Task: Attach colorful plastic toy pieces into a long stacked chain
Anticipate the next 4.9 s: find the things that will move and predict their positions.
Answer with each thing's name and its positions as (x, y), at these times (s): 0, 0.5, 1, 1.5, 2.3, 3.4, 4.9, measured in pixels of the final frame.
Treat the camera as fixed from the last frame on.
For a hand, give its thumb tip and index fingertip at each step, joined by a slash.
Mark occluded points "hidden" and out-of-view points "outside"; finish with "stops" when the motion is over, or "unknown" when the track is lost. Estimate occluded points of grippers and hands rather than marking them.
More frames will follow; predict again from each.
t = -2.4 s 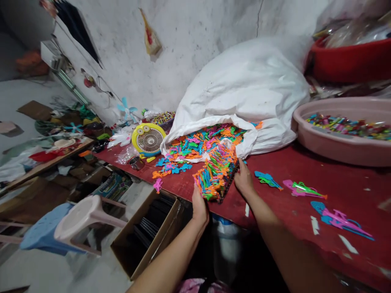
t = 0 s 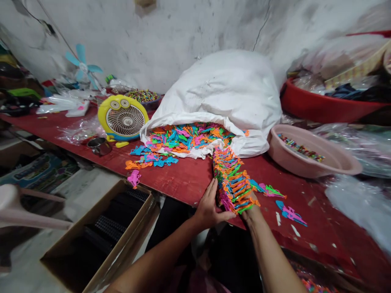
stacked chain of colorful plastic toy pieces: (233, 180) (231, 184) (226, 186) (226, 185) (228, 183) (221, 176) (226, 178)
left hand: (233, 217)/(216, 179) (213, 189)/(214, 177) unknown
right hand: (241, 181)/(235, 178) (238, 190)/(235, 180) (243, 185)/(234, 176) (246, 185)/(238, 176) (247, 181)/(241, 168) (240, 175)/(233, 174) (239, 176)/(233, 175)

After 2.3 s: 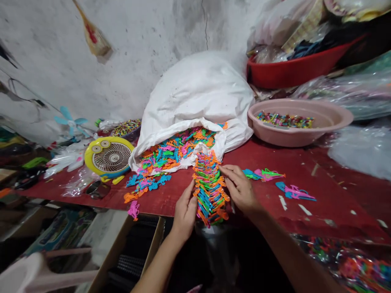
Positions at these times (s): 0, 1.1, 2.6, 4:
stacked chain of colorful plastic toy pieces: (210, 188) (208, 181) (213, 181) (211, 175)
left hand: (194, 196)/(194, 181) (186, 184)/(190, 173) (222, 172)/(217, 174) (218, 181)/(214, 180)
right hand: (227, 179)/(217, 168) (230, 171)/(224, 172) stops

